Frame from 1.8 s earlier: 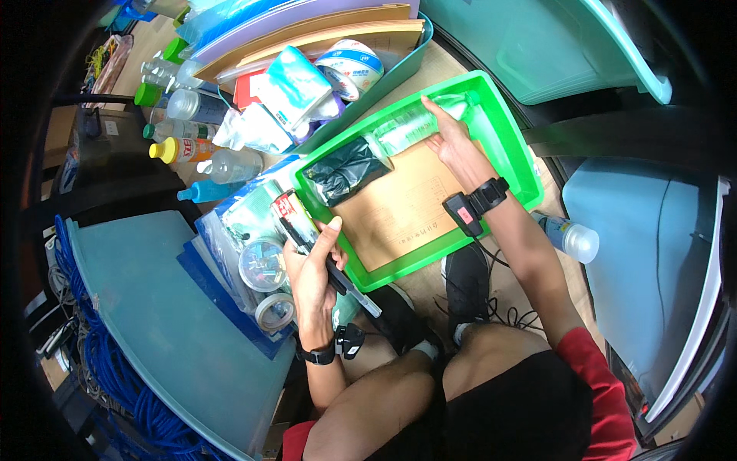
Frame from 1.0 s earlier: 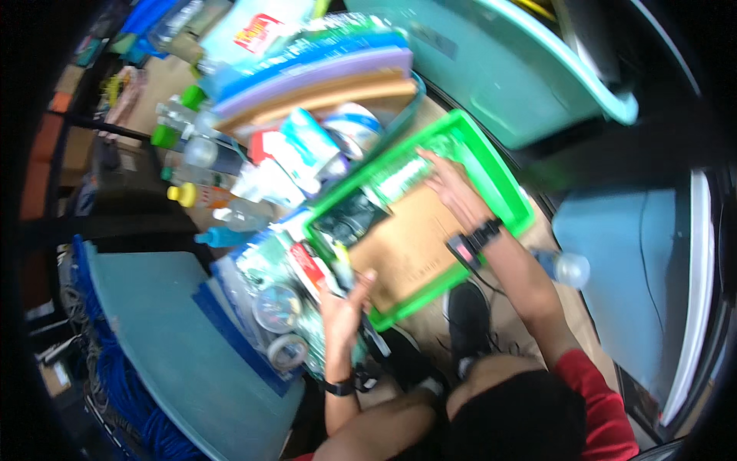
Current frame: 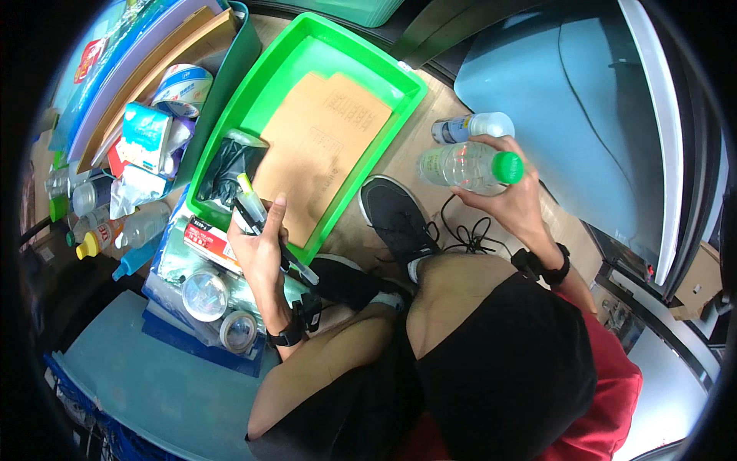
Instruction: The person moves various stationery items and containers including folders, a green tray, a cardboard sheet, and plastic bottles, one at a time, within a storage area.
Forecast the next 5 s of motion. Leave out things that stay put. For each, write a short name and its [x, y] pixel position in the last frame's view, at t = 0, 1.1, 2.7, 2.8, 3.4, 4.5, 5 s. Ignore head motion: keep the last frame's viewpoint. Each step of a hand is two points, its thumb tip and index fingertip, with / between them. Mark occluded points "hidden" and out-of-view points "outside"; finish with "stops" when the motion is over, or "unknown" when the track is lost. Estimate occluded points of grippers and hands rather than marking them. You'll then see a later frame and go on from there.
clear plastic bottle with green cap: [466, 167] [433, 118] [409, 115] stops
dark green plastic packet: [230, 169] [230, 169] [239, 159] [242, 156] [245, 149] [278, 213] [208, 287]
bunch of pens and highlighter: [263, 228] [275, 226] [250, 273] [250, 275] [252, 296] [247, 277] [230, 348]
left hand: [281, 197]/[272, 210] [292, 198]/[284, 211] [260, 261]/[230, 269] [260, 263]/[231, 271] [258, 277]/[256, 287] [256, 247]/[254, 255] [208, 324]/[214, 329]
right hand: [459, 189]/[473, 140] [454, 128]/[464, 101] [263, 154]/[268, 124] [264, 151]/[270, 121] [266, 131]/[278, 110] [316, 149]/[307, 135] [344, 105]/[370, 76]

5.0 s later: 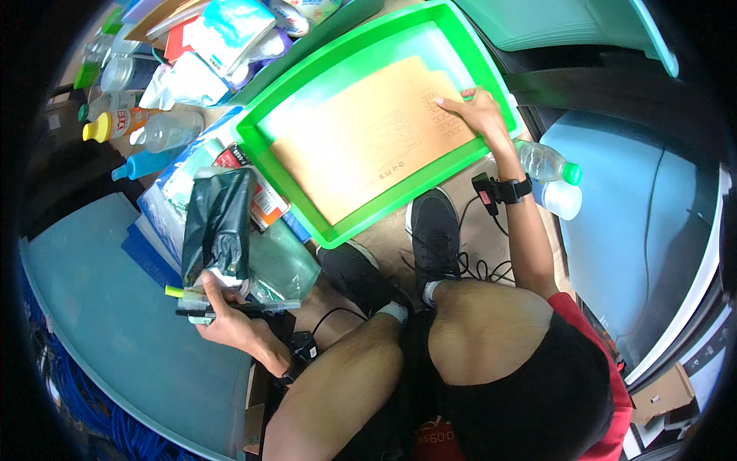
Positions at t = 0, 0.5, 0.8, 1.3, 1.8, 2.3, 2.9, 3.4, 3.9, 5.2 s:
dark green plastic packet: [219, 228] [208, 285] [169, 308] [185, 273] [180, 279] [180, 279] [180, 279] hidden hidden hidden
brown paper folders: [371, 137] [380, 139] [393, 128] [393, 128] [422, 101] [403, 130] [264, 205] [215, 253] [214, 243] [214, 242]
bunch of pens and highlighter: [221, 305] [228, 350] [218, 362] [217, 328] [218, 335] [280, 262] [237, 331] [222, 356] [217, 346] [385, 169]
mint green correction tape: [193, 307] [205, 358] [211, 350] [219, 336] [225, 352] [228, 349] [232, 346] [222, 370] [219, 360] [371, 173]
left hand: [205, 271]/[210, 278] [205, 324]/[209, 329] [195, 330]/[195, 338] [215, 303]/[194, 326] [225, 308]/[199, 319] [313, 259]/[291, 240] [259, 317]/[248, 323] [236, 336]/[231, 348] [231, 331]/[212, 339] [401, 174]/[384, 165]
right hand: [435, 105]/[468, 90] [438, 108]/[455, 101] [510, 93]/[476, 95] [458, 167]/[450, 141] [471, 143]/[480, 115] [477, 145]/[477, 100] [310, 225]/[309, 169] [279, 256]/[263, 213] [283, 270]/[268, 230] [562, 178]/[580, 159]

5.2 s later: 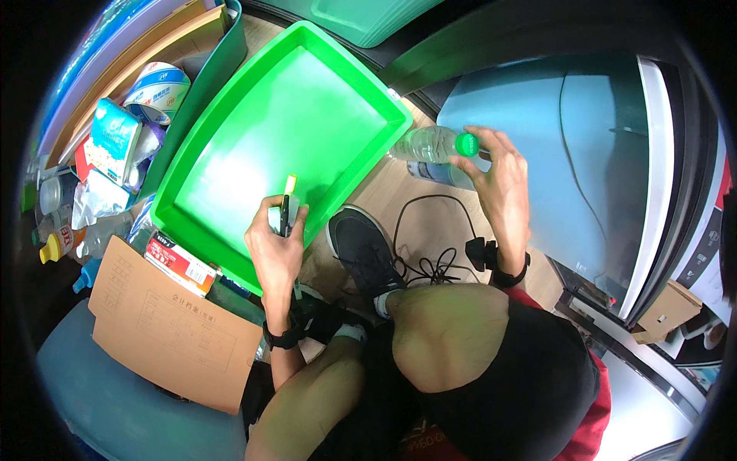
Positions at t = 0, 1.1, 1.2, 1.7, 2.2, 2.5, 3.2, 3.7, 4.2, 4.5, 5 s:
clear plastic bottle with green cap: [433, 144] [321, 61] [311, 54] [304, 35] stops
blue spray can with translucent cap: [440, 173] [440, 173] [440, 173] [440, 173] [440, 173] [446, 169] [433, 112] [346, 56] [344, 50] [340, 54] [346, 54]
bunch of pens and highlighter: [287, 210] [295, 219] [294, 220] [288, 216] [276, 219] [280, 213] [267, 226] [208, 291] [209, 307] [199, 319] [199, 337]
mint green correction tape: [275, 218] [284, 225] [284, 226] [279, 223] [266, 225] [269, 218] [255, 235] [197, 299] [181, 300] [172, 320] [176, 343]
left hand: [302, 209]/[285, 206] [305, 223]/[287, 214] [303, 224]/[286, 215] [299, 220]/[281, 211] [290, 220]/[273, 214] [296, 214]/[277, 211] [285, 223]/[265, 222] [228, 268]/[218, 273] [204, 265]/[203, 269] [185, 282]/[185, 289] [185, 304]/[185, 312]
right hand: [461, 152]/[474, 126] [333, 43]/[356, 22] [319, 31]/[344, 12] [302, 12]/outside [403, 96]/[427, 69] [459, 175]/[479, 144] [452, 127]/[496, 78] [349, 57]/[372, 12] [342, 48]/[356, 4] [340, 62]/[348, 9] [247, 216]/[232, 167]

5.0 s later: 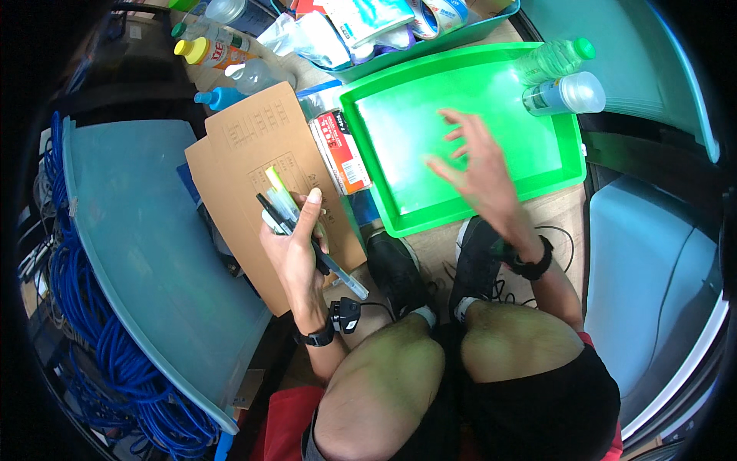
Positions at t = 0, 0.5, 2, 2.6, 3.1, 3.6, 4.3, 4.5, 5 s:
brown paper folders: [263, 188] [263, 188] [271, 196] [279, 180] stops
red and white box: [342, 151] [342, 151] [372, 169] [404, 158] [417, 153] [419, 149] [347, 127] [334, 66] outside
bunch of pens and highlighter: [303, 232] [281, 253] [306, 222] [328, 212] [317, 180] [343, 179] [312, 208] [314, 159] [333, 95]
mint green correction tape: [272, 221] [256, 255] [290, 221] [309, 210] [300, 173] [326, 174] hidden hidden hidden
left hand: [316, 192]/[303, 200] [294, 219]/[284, 236] [324, 205]/[306, 213] [353, 198]/[344, 200] [336, 161]/[324, 162] [367, 169]/[356, 169] [338, 167]/[331, 162] [326, 109]/[322, 107] [346, 34]/[342, 43]
right hand: [428, 160]/[440, 112] [324, 191]/[342, 116] [388, 196]/[395, 119] [427, 185]/[439, 112] [437, 182]/[454, 112] [438, 179]/[455, 103] [384, 177]/[396, 78] [372, 112]/[383, 40] outside

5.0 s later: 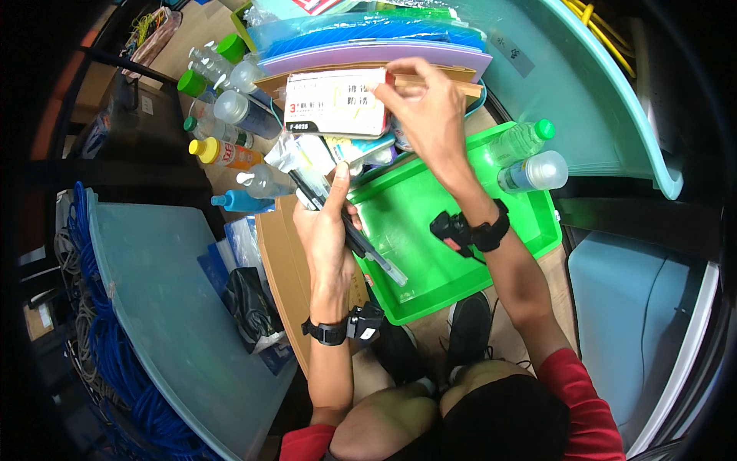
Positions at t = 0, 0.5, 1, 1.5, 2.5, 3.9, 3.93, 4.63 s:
bunch of pens and highlighter: [339, 220] [319, 196] [313, 205] [334, 218] [338, 194] [408, 192] [407, 190] [431, 177]
mint green correction tape: hidden hidden hidden hidden [339, 220] [360, 231] [360, 233] [360, 263]
left hand: [345, 166]/[343, 171] [323, 153]/[315, 152] [309, 160]/[305, 165] [336, 182]/[327, 201] [379, 187]/[372, 180] [374, 216]/[385, 225] [376, 217]/[384, 226] [355, 233]/[369, 258]
right hand: [372, 89]/[389, 75] [357, 102]/[377, 68] [356, 136]/[358, 82] [345, 258]/[352, 205] [368, 241]/[362, 215] [386, 211]/[389, 230] [385, 208]/[389, 227] [409, 204]/[427, 227]

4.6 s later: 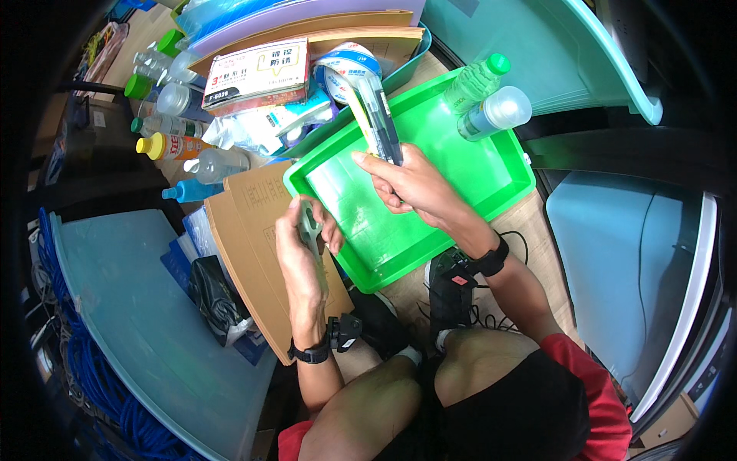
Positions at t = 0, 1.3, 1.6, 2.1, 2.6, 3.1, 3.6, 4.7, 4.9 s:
bunch of pens and highlighter: [375, 124] [413, 149] [444, 159] [492, 136] hidden hidden hidden hidden hidden
mint green correction tape: [309, 227] [388, 182] [428, 182] [468, 161] [720, 221] hidden hidden hidden hidden
left hand: [298, 195]/[319, 221] [341, 209]/[315, 174] [244, 258]/[239, 241] [188, 326]/[190, 309] unknown
right hand: [354, 156]/[378, 179] [389, 191]/[398, 160] [428, 194]/[436, 152] [475, 176]/[481, 137] unknown

